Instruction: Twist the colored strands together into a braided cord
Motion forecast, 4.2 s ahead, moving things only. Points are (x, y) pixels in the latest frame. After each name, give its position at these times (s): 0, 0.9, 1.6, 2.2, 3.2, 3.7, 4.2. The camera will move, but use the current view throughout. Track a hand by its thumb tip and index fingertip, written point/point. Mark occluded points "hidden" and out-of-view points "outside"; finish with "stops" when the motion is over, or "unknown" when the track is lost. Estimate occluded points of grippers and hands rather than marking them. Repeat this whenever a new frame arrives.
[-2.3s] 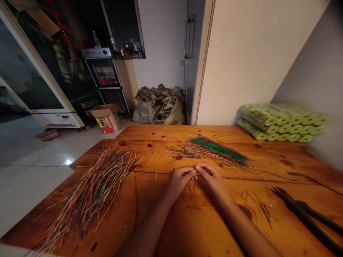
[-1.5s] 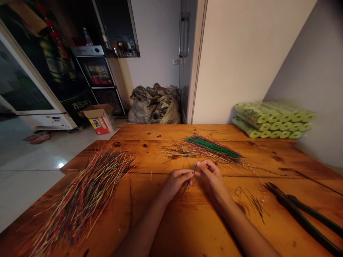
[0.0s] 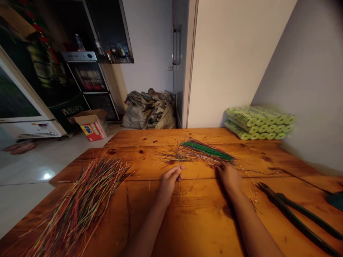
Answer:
small bundle of dark colored strands: (180, 168) (180, 169) (178, 169) (184, 172) (175, 169) (183, 172) (184, 174)
single pale yellow strand: hidden (221, 165) (222, 149) (191, 161) (174, 165) (182, 168) (183, 170)
right hand: (217, 166)/(216, 166) (219, 167)/(218, 169) (231, 157)/(227, 153) (202, 166)/(199, 162) (193, 169)/(188, 168) (191, 168)/(185, 173) (188, 174)/(184, 182)

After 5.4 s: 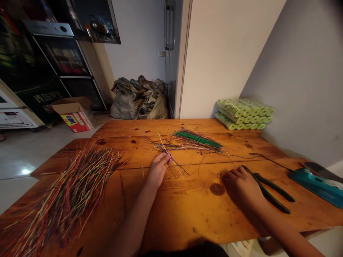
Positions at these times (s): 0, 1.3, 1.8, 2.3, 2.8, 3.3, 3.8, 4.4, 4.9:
small bundle of dark colored strands: (170, 156) (173, 159) (180, 166) (176, 162) (176, 163) (178, 160) stops
single pale yellow strand: (169, 155) (172, 158) (179, 162) (174, 158) (175, 157) (178, 157) (177, 157) (178, 159) (180, 159)
short thin wire tie: hidden (223, 174) (197, 167) (184, 157) (185, 152) (179, 157) hidden hidden hidden
left hand: (171, 155)/(170, 155) (173, 157)/(172, 158) (181, 162)/(180, 162) (176, 158)/(177, 158) (176, 158)/(177, 159) (179, 159)/(181, 159) (178, 158)/(181, 159) (181, 160)/(182, 161) (181, 161)/(184, 163)
right hand: (225, 179)/(227, 182) (226, 176)/(225, 177) (200, 165)/(201, 163) (186, 153)/(186, 152) (188, 149)/(187, 146) (181, 154)/(177, 151) (181, 153)/(177, 152) (180, 156)/(180, 154) (181, 157)/(181, 151)

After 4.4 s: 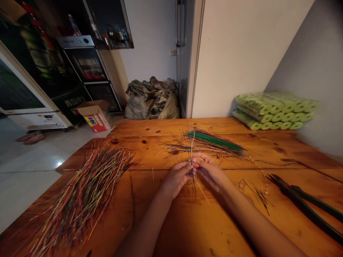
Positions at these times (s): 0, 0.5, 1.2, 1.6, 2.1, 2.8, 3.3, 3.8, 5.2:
small bundle of dark colored strands: (192, 167) (194, 167) (195, 168) (191, 166) (185, 164) (187, 162) (188, 159) (186, 162) (182, 160)
single pale yellow strand: (192, 163) (194, 164) (195, 168) (191, 166) (185, 164) (187, 162) (188, 159) (186, 162) (182, 160)
left hand: (195, 164)/(197, 166) (196, 165)/(198, 168) (196, 173)/(193, 161) (193, 165)/(187, 165) (188, 161)/(187, 159) (189, 162)/(188, 165) (186, 159)/(184, 153) (190, 164)/(190, 162) (188, 160)/(188, 160)

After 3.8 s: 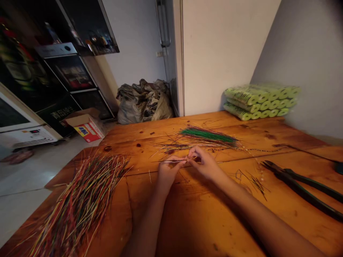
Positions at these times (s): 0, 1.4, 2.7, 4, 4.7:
small bundle of dark colored strands: (181, 160) (176, 158) (171, 154) (61, 193) hidden
single pale yellow strand: (181, 160) (176, 158) (171, 154) hidden hidden
left hand: (185, 161)/(185, 159) (182, 158)/(182, 157) (174, 154)/(176, 152) (73, 185)/(58, 192) (204, 145)/(206, 149)
right hand: (188, 159)/(189, 158) (185, 160)/(184, 157) (186, 157)/(187, 166) (192, 154)/(190, 162) (213, 149)/(210, 147)

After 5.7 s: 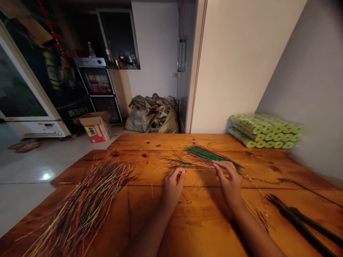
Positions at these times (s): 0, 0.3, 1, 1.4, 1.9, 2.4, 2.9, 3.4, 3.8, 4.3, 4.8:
small bundle of pale strands: (215, 166) (228, 166) (196, 175) (194, 180) (192, 181) (195, 182) (191, 178) (196, 183) (197, 185) (191, 178) (198, 185)
left hand: (184, 171)/(186, 174) (182, 170)/(186, 173) (186, 173)/(190, 177) (196, 182)/(193, 182) (195, 181)/(192, 183) (197, 185)/(194, 186) (194, 180)/(191, 181) (198, 186)/(196, 188) (201, 190)/(198, 191) (193, 180)/(192, 181) (199, 190)/(199, 189)
right hand: (215, 166)/(212, 164) (225, 166)/(226, 166) (196, 173)/(196, 172) (193, 175)/(193, 175) (195, 173)/(194, 175) (199, 170)/(199, 171) (195, 174)/(195, 175) (200, 169)/(201, 171) (220, 159)/(219, 159) (219, 160)/(217, 160) (205, 167)/(205, 168)

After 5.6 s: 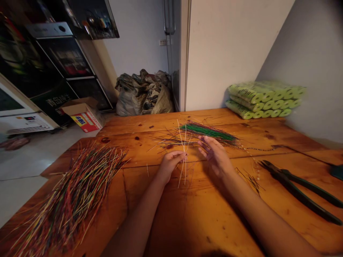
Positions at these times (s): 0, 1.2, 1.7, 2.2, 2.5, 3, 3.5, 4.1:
left hand: (187, 154)/(187, 155) (190, 159)/(190, 161) (184, 153)/(186, 153) (183, 153)/(184, 155) (184, 153)/(185, 153) (180, 151)/(181, 150) (184, 156)/(186, 154) (183, 154)/(185, 153)
right hand: (206, 138)/(205, 138) (192, 146)/(195, 147) (189, 148)/(189, 149) (186, 152)/(187, 157) (185, 152)/(184, 158) (202, 148)/(198, 145) (201, 143)/(200, 143) (216, 137)/(215, 134)

